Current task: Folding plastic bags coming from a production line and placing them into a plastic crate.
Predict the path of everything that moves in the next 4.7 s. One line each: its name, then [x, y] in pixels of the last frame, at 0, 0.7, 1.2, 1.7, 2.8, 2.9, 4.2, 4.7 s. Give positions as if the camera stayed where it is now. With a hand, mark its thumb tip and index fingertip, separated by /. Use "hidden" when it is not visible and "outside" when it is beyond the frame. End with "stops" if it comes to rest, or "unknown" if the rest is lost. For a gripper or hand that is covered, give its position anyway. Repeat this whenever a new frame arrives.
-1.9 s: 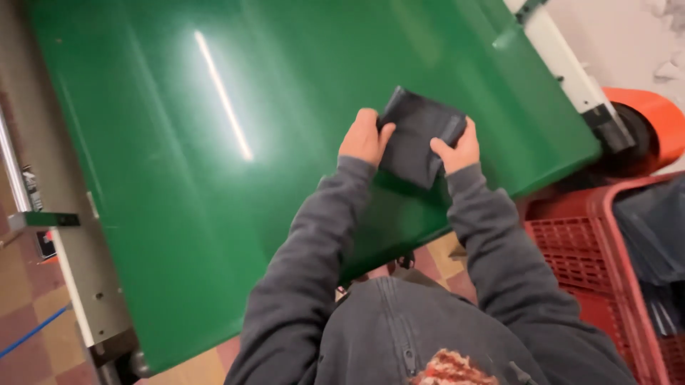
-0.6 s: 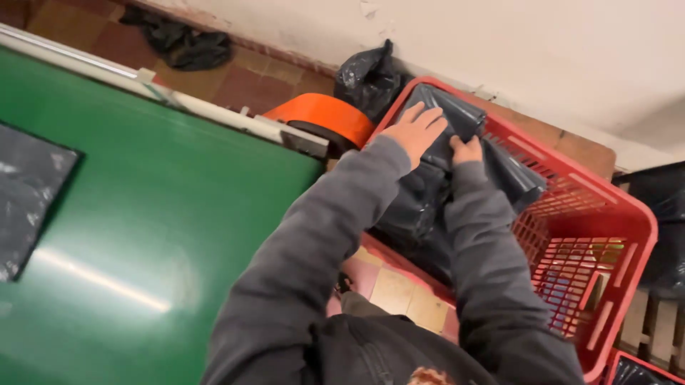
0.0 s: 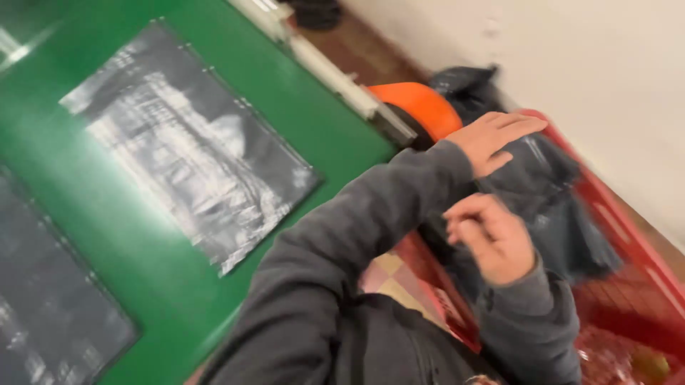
dark gray plastic bag: [190, 148] [155, 70] [84, 122] [151, 78] [130, 91] [134, 92] [194, 125] [194, 125]
dark gray plastic bag: [48, 299] [48, 299] [48, 299] [48, 299] [48, 299] [48, 299] [48, 299] outside
left hand: [496, 162]/[531, 127] [232, 206]/[202, 171] [105, 241]/[105, 227] [57, 67]/[58, 70] [88, 130]/[62, 113] [124, 149]/[102, 130] [64, 258]/[10, 249] [41, 297]/[24, 293]
right hand: [462, 221]/[454, 215] [311, 98]/[328, 83] [293, 99]/[290, 109] outside [196, 103]/[171, 82] [174, 128]/[141, 99] [91, 207]/[86, 198] [22, 302]/outside

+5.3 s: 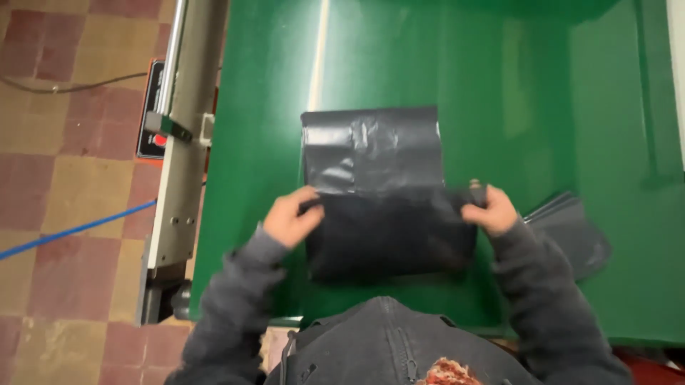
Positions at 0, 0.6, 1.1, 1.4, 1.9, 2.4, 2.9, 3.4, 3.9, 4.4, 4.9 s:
dark gray plastic bag: [573, 233] [573, 233] [573, 233] [573, 233] [573, 233] [573, 233] [578, 235] [633, 274] outside outside outside
dark gray plastic bag: [380, 198] [383, 172] [377, 186] [376, 196] [410, 204] [429, 220] [570, 229] [625, 269] outside outside outside
left hand: [320, 213]/[319, 202] [349, 144]/[336, 127] [290, 154]/[331, 158] [329, 222]/[316, 192] [382, 188]/[384, 209] [427, 208]/[420, 200] [576, 210]/[558, 194] [613, 263]/[633, 252] outside outside outside
right hand: [462, 212]/[461, 198] [416, 121]/[420, 104] [442, 188]/[436, 183] [428, 221]/[421, 204] [410, 243]/[405, 237] [442, 237]/[442, 231] [591, 246]/[631, 236] [658, 278]/outside outside outside outside

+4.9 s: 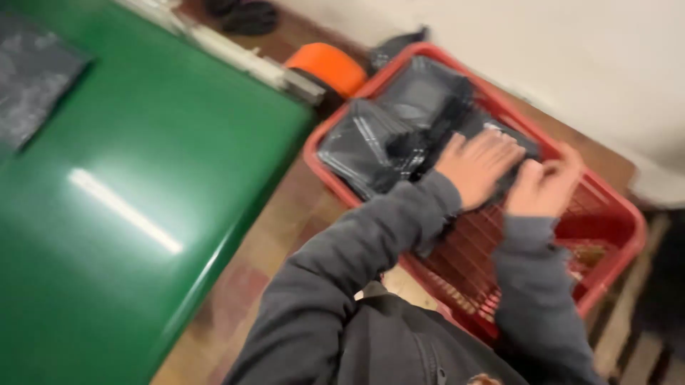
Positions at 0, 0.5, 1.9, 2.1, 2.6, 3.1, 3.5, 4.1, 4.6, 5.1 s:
dark gray plastic bag: [32, 75] [32, 75] [101, 113] [144, 113] [119, 105] [122, 102] [134, 113] [202, 118] [159, 123] [167, 132]
left hand: [489, 179]/[512, 149] [214, 265]/[184, 240] [66, 163]/[66, 158] [64, 120]/[65, 121] [82, 110]/[77, 109] [50, 155]/[95, 130] [148, 168]/[142, 167] [168, 123]/[168, 132] [102, 185]/[69, 180] [57, 309]/[12, 311]
right hand: [527, 166]/[553, 148] [255, 182]/[256, 160] [203, 30]/[195, 61] [163, 18]/[165, 42] [126, 45]/[116, 30] [186, 78]/[169, 74] [161, 160]/[121, 140] [236, 114]/[234, 113] [139, 121]/[122, 116] [12, 312]/outside

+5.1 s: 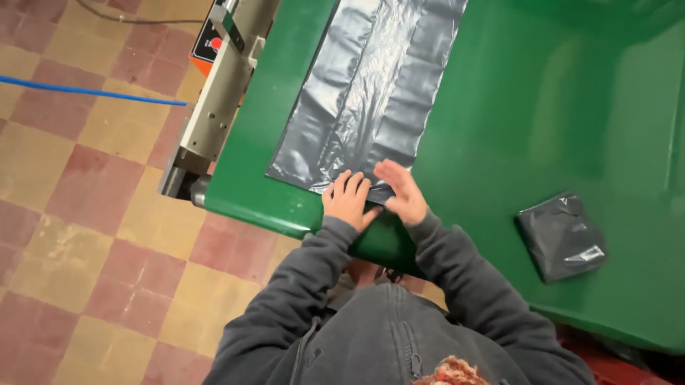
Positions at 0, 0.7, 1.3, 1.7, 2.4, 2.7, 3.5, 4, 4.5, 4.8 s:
dark gray plastic bag: [561, 237] [561, 237] [561, 237] [561, 237] [561, 237] [561, 237] [590, 265] [564, 263] outside outside
dark gray plastic bag: [369, 80] [401, 136] [400, 120] [398, 138] [407, 166] [403, 175] [586, 260] [561, 260] outside outside
left hand: [375, 209]/[367, 181] [347, 144]/[351, 138] [379, 73]/[366, 52] [318, 93]/[354, 106] [378, 207]/[375, 200] [387, 146]/[379, 164] [583, 234]/[580, 221] [568, 245]/[560, 224] outside outside
right hand: [390, 200]/[387, 164] [487, 162]/[483, 153] [443, 76]/[447, 66] [460, 145]/[459, 138] [391, 208]/[382, 188] [415, 199]/[406, 198] [595, 277]/[622, 274] [600, 277]/[659, 272] outside outside

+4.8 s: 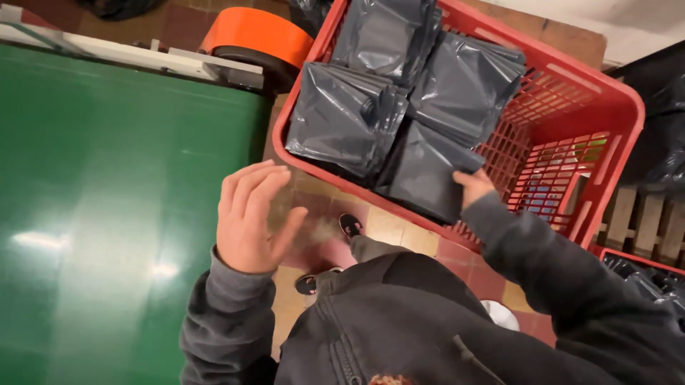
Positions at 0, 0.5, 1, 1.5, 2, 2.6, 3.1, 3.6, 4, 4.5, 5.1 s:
dark gray plastic bag: [430, 173] [407, 167] hidden hidden hidden hidden hidden hidden hidden hidden hidden
dark gray plastic bag: [430, 171] [407, 164] hidden hidden hidden hidden hidden hidden hidden hidden hidden
dark gray plastic bag: hidden hidden outside outside outside outside outside outside outside [32, 172] outside
left hand: [300, 209]/[284, 173] [156, 284]/[124, 270] [69, 369]/[37, 367] [96, 352]/[55, 347] [123, 310]/[83, 308] outside outside outside [12, 274]/outside outside/[46, 188] outside
right hand: [456, 172]/[456, 156] [432, 177]/[446, 165] [59, 236]/[49, 225] [110, 139]/[110, 109] [120, 139]/[120, 96] outside outside outside [21, 185]/outside [126, 185]/[131, 186] [41, 174]/[45, 167]

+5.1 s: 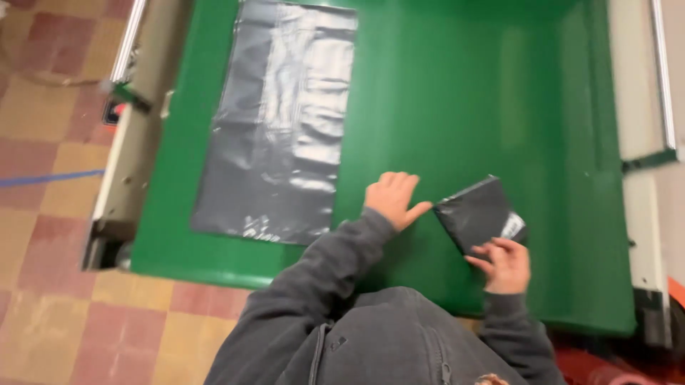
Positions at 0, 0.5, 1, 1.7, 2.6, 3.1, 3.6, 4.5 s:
dark gray plastic bag: [479, 217] [449, 212] [449, 212] [449, 212] [449, 212] [449, 212] [449, 212] [475, 232]
dark gray plastic bag: [278, 123] [278, 123] [282, 176] [317, 192] [304, 192] [329, 220] [338, 211] [462, 227]
left hand: [424, 206]/[409, 180] [272, 249]/[260, 220] [213, 285]/[217, 269] [253, 124]/[242, 113] [244, 223]/[237, 197] [308, 203]/[311, 216] [321, 203]/[306, 190] [477, 210]/[461, 193]
right hand: [488, 247]/[485, 239] [283, 235]/[276, 198] [329, 276]/[325, 270] [344, 128]/[348, 111] [345, 213]/[339, 203] [326, 263]/[309, 246] [355, 231]/[351, 226] [501, 236]/[527, 227]

